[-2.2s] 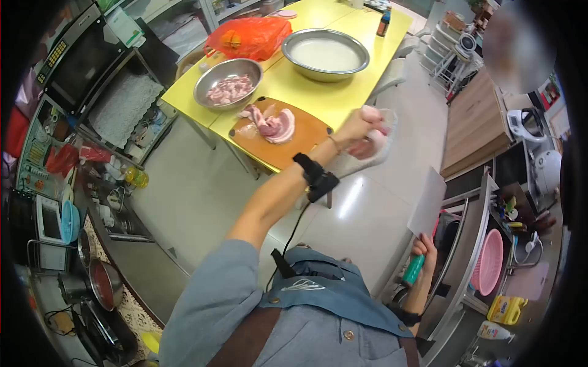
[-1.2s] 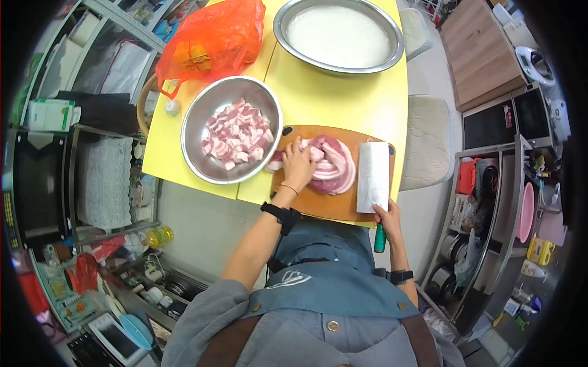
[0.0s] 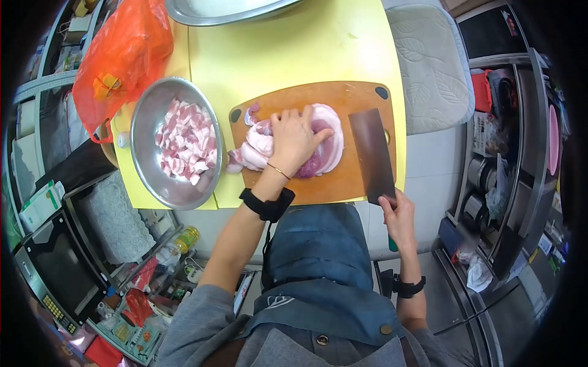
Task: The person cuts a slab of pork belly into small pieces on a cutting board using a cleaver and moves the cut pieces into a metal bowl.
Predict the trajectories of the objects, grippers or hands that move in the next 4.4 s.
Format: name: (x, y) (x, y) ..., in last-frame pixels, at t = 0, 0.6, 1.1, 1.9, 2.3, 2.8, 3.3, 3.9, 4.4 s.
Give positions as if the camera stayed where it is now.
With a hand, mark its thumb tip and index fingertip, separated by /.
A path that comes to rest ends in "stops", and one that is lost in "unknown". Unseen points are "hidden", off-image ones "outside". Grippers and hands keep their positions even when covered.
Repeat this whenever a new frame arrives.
cleaver with green handle: (373, 160) (392, 155) (367, 160) (350, 174) (352, 182) (348, 174) (344, 167) (334, 129) (371, 143)
wide slab of pork belly: (323, 151) (333, 158) (325, 165) (320, 161) (321, 158) (321, 158) (319, 159) (308, 161) (317, 161)
handful of cut pork pieces: hidden hidden hidden hidden hidden hidden hidden (346, 128) (361, 137)
left hand: (327, 138)/(309, 115) (349, 169)/(357, 149) (341, 176)/(342, 166) (337, 176)/(340, 166) (338, 175)/(342, 165) (338, 176)/(344, 163) (339, 174)/(344, 159) (344, 175)/(346, 164) (308, 131)/(308, 112)
right hand: (382, 200)/(386, 190) (398, 198)/(401, 192) (385, 210)/(385, 197) (377, 234)/(376, 211) (378, 244)/(378, 219) (371, 236)/(371, 212) (369, 228)/(368, 202) (363, 190)/(362, 168) (383, 195)/(385, 177)

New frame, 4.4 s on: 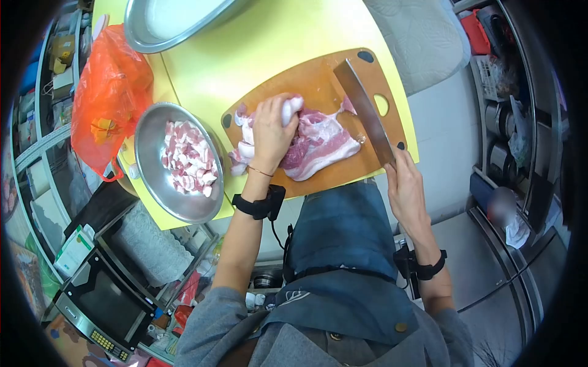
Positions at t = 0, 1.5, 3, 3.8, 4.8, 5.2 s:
cleaver with green handle: (364, 112) (383, 134) (347, 137) (408, 126) (360, 119) (347, 116)
wide slab of pork belly: (314, 145) (327, 151) (326, 156) stops
left hand: (297, 117)/(291, 98) (328, 125)/(331, 109) (340, 140)/(333, 133) (339, 122)/(345, 104) (337, 123)/(336, 113) (339, 126)/(337, 116)
right hand: (390, 166)/(388, 146) (406, 185)/(406, 169) (389, 179)/(380, 163) (422, 176)/(423, 163) (396, 174)/(392, 152) (390, 175)/(382, 147)

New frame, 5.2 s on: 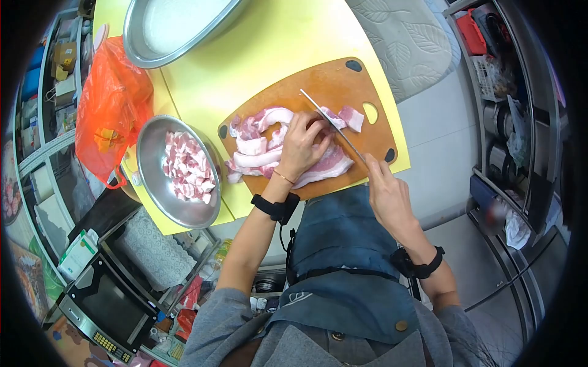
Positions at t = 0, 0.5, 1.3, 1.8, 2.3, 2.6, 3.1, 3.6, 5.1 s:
cleaver with green handle: (334, 126) (335, 130) (321, 111) (359, 117) (392, 138) (387, 141) (344, 146) (335, 140) (380, 144)
handful of cut pork pieces: (345, 118) (345, 118) (345, 118) (345, 118) (345, 118) (345, 118) (345, 118) (345, 118) (191, 165)
left hand: (328, 135)/(325, 126) (326, 133)/(323, 122) (326, 138)/(322, 125) (312, 135)/(317, 127) (323, 121)/(328, 134) (327, 124)/(328, 129) (319, 135)/(312, 130) (327, 141)/(323, 134) (215, 173)/(195, 159)
right hand: (377, 182)/(368, 155) (374, 185)/(367, 160) (361, 160)/(352, 136) (388, 166)/(387, 147) (409, 182)/(410, 167) (405, 187)/(406, 171) (382, 194)/(378, 176) (376, 189)/(366, 167) (403, 189)/(403, 174)

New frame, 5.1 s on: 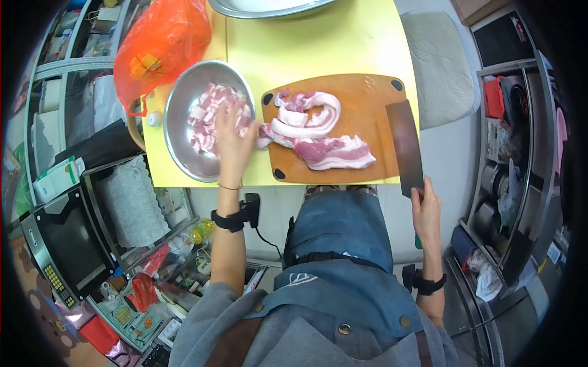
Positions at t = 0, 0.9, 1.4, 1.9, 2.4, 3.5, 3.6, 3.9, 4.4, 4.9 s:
cleaver with green handle: (405, 149) (373, 140) (374, 155) (373, 150) (371, 142) (373, 110) (379, 114) (382, 134) (378, 148) (372, 130)
wide slab of pork belly: (329, 151) (334, 149) (332, 149) (330, 149) (331, 150) (343, 155) (344, 147) (340, 143) (335, 144) (334, 144)
handful of cut pork pieces: hidden hidden hidden hidden (376, 142) (399, 128) stops
left hand: (258, 125)/(246, 105) (363, 155)/(362, 138) (363, 153)/(363, 138) (361, 153)/(361, 140) (362, 156)/(362, 140) (360, 172)/(368, 152) (363, 163)/(370, 142) (371, 156)/(372, 143) stops
right hand: (415, 189)/(417, 177) (399, 190)/(399, 173) (402, 210)/(397, 187) (395, 199)/(392, 181) (395, 184)/(392, 167) (390, 152)/(390, 136) (396, 155)/(396, 141) (400, 186)/(400, 168) (401, 204)/(399, 180) (393, 186)/(392, 161)

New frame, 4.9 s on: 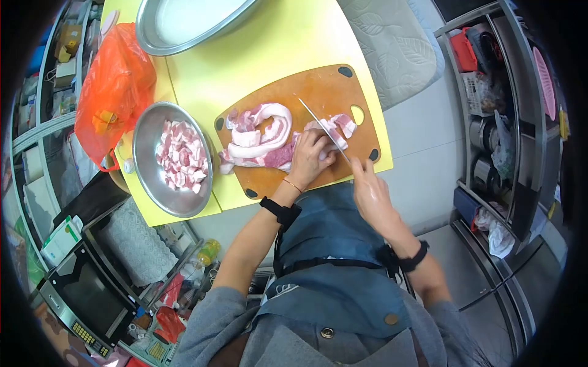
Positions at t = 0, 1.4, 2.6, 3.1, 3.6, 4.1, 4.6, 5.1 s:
cleaver with green handle: (324, 130) (329, 107) (319, 138) (315, 135) (329, 116) (331, 138) (325, 144) (308, 128)
wide slab of pork belly: (294, 152) (296, 154) (286, 156) (283, 157) (288, 160) (290, 156) stops
left hand: (331, 153)/(329, 140) (323, 158)/(319, 141) (323, 156)/(319, 141) (321, 155)/(317, 139) (324, 175)/(323, 158) (321, 157)/(316, 140) stops
right hand: (361, 183)/(354, 158) (360, 156)/(354, 132) (356, 187)/(347, 164) (349, 177)/(341, 159) (351, 158)/(349, 139) (361, 186)/(356, 166) (358, 195)/(352, 172) (349, 178)/(340, 157)

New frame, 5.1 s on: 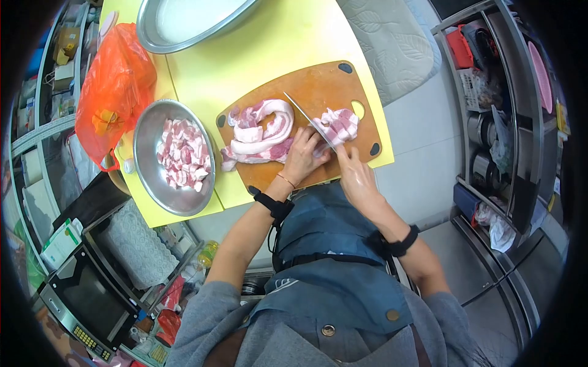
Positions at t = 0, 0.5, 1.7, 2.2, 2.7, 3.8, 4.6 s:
cleaver with green handle: (311, 122) (298, 108) (375, 143) (353, 147) (373, 145) (344, 128) (329, 100)
wide slab of pork belly: (288, 150) (288, 157) (292, 165) (294, 165) (310, 148) (309, 142) (305, 141)
handful of cut pork pieces: (338, 126) (338, 126) (218, 156) hidden hidden hidden hidden
left hand: (326, 151)/(322, 136) (328, 168)/(324, 154) (204, 147)/(218, 130) (298, 164)/(289, 147) (333, 153)/(330, 129) (339, 145)/(337, 128) (339, 150)/(339, 133)
right hand: (352, 171)/(343, 150) (335, 153)/(330, 135) (393, 185)/(392, 170) (378, 187)/(375, 171) (390, 186)/(391, 172) (366, 185)/(366, 161) (354, 152)/(352, 132)

